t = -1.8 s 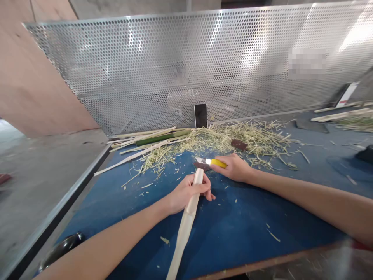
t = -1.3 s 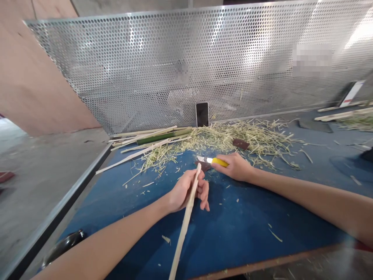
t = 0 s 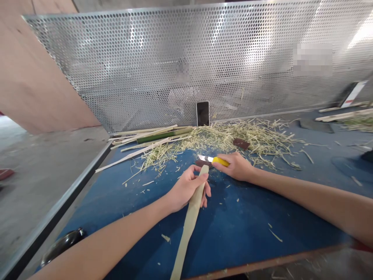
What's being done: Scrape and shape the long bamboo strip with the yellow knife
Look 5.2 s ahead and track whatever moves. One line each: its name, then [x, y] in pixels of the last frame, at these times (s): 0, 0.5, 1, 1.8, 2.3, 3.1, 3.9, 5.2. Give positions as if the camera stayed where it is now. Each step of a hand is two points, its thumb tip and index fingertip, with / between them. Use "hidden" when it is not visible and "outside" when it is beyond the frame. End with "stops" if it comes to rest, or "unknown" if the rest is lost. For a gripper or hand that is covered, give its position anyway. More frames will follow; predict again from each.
long pale bamboo strip: [191, 221] [183, 221] [182, 222] stops
left hand: [210, 171]/[203, 173] [207, 175]/[201, 175] [211, 180]/[201, 177] [211, 184]/[202, 178] [211, 183]/[202, 179] [211, 184]/[202, 179] [212, 184]/[203, 179] [207, 182]/[199, 176]

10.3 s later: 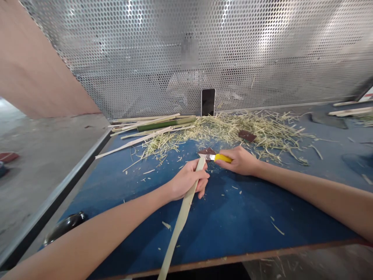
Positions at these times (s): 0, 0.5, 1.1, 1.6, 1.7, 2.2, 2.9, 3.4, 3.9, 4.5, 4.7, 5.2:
long pale bamboo strip: [183, 215] [183, 215] [183, 216] [183, 217] [183, 217] [181, 216] [181, 215] [182, 215] [183, 215] [187, 227] [186, 221] [183, 220]
yellow utility knife: [220, 157] [220, 157] [220, 157] [220, 157] [220, 157] [220, 154] [221, 151] [218, 152] [219, 159] [228, 145] [224, 155] [225, 132]
left hand: [214, 177]/[205, 170] [213, 178]/[205, 171] [213, 178]/[205, 171] [214, 179]/[205, 172] [214, 179]/[205, 172] [210, 176]/[203, 168] [209, 174]/[203, 170] [209, 172]/[203, 169] [213, 170]/[207, 170] [225, 191]/[217, 189] [219, 180]/[212, 180] [229, 163]/[215, 174]
right hand: [215, 161]/[227, 162] [215, 161]/[227, 162] [215, 161]/[226, 162] [216, 161]/[228, 162] [216, 161]/[228, 162] [217, 160]/[228, 161] [216, 154]/[230, 158] [213, 155]/[227, 159] [214, 162]/[224, 166] [222, 146]/[235, 153] [216, 163]/[229, 166] [214, 137]/[225, 149]

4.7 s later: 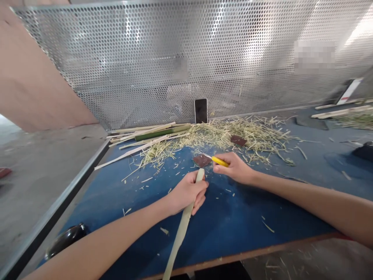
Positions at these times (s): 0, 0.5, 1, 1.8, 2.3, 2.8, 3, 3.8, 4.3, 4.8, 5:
long pale bamboo strip: [184, 225] [180, 224] [165, 222] [168, 229] [166, 240] [170, 231] [172, 231] [169, 236] [167, 240] [181, 263] [178, 242]
yellow utility knife: [217, 160] [215, 140] [213, 153] [219, 157] [221, 151] [224, 145] [221, 151] [216, 158] [222, 157] [232, 134] [225, 141]
left hand: [213, 184]/[206, 184] [220, 167]/[208, 179] [193, 158]/[191, 162] [202, 165]/[197, 178] [217, 176]/[206, 195] [201, 167]/[214, 182] [200, 164]/[200, 177] [205, 166]/[201, 171] [208, 171]/[210, 177] [238, 209]/[239, 225] [216, 178]/[212, 198]
right hand: [209, 168]/[222, 171] [205, 145]/[216, 155] [209, 157]/[212, 157] [217, 149]/[225, 165] [221, 143]/[223, 155] [223, 137]/[229, 154] [219, 143]/[227, 159] [215, 149]/[222, 163] [223, 149]/[220, 157] [232, 128]/[232, 143] [227, 133]/[228, 147]

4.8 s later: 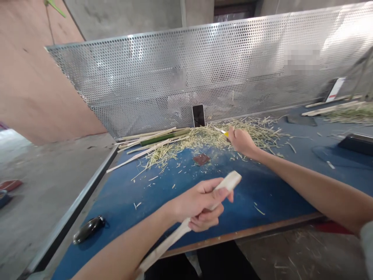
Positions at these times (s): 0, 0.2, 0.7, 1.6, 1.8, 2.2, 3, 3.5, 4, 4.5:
long pale bamboo strip: [184, 228] [181, 218] [183, 218] [174, 220] [173, 220] [174, 220] [174, 220] [174, 217] [172, 218] [171, 218]
yellow utility knife: [227, 134] [220, 140] [218, 146] [213, 158] [214, 158] [216, 159] [219, 142] [216, 150] [216, 156] [216, 160]
left hand: [225, 188]/[227, 201] [210, 168]/[207, 184] [202, 160]/[201, 172] [200, 158]/[195, 172] [199, 158]/[195, 172] [204, 164]/[197, 176] [209, 169]/[207, 182] [199, 163]/[205, 174] [198, 159]/[197, 174] [200, 161]/[200, 174]
right hand: [226, 129]/[227, 142] [222, 134]/[224, 145] [219, 141]/[221, 150] [211, 149]/[219, 163] [211, 150]/[216, 163] [215, 151]/[216, 161] [220, 135]/[225, 150] [216, 143]/[222, 156] [213, 148]/[221, 158] [213, 151]/[221, 161]

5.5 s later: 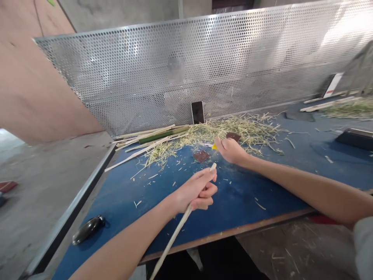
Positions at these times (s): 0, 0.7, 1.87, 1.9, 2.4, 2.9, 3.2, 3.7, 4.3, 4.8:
long pale bamboo strip: [184, 219] [182, 217] [178, 216] [178, 216] [186, 221] [185, 216] [185, 215] [177, 216] [194, 248] [195, 216]
yellow utility knife: [214, 146] [214, 157] [212, 152] [211, 152] [223, 134] [217, 156] [216, 158] [216, 157] [230, 126] [222, 142]
left hand: [218, 166]/[217, 182] [206, 163]/[206, 169] [203, 157]/[201, 167] [202, 157]/[201, 166] [224, 177]/[218, 191] [209, 164]/[207, 175] [208, 163]/[208, 173] [210, 168]/[205, 178] [259, 235]/[235, 247] [206, 160]/[203, 168]
right hand: [215, 141]/[218, 150] [212, 150]/[220, 161] [211, 145]/[216, 156] [211, 145]/[216, 155] [225, 128]/[227, 140] [215, 147]/[222, 158] [214, 149]/[222, 159] [216, 150]/[219, 159] [231, 120]/[231, 137] [219, 132]/[225, 149]

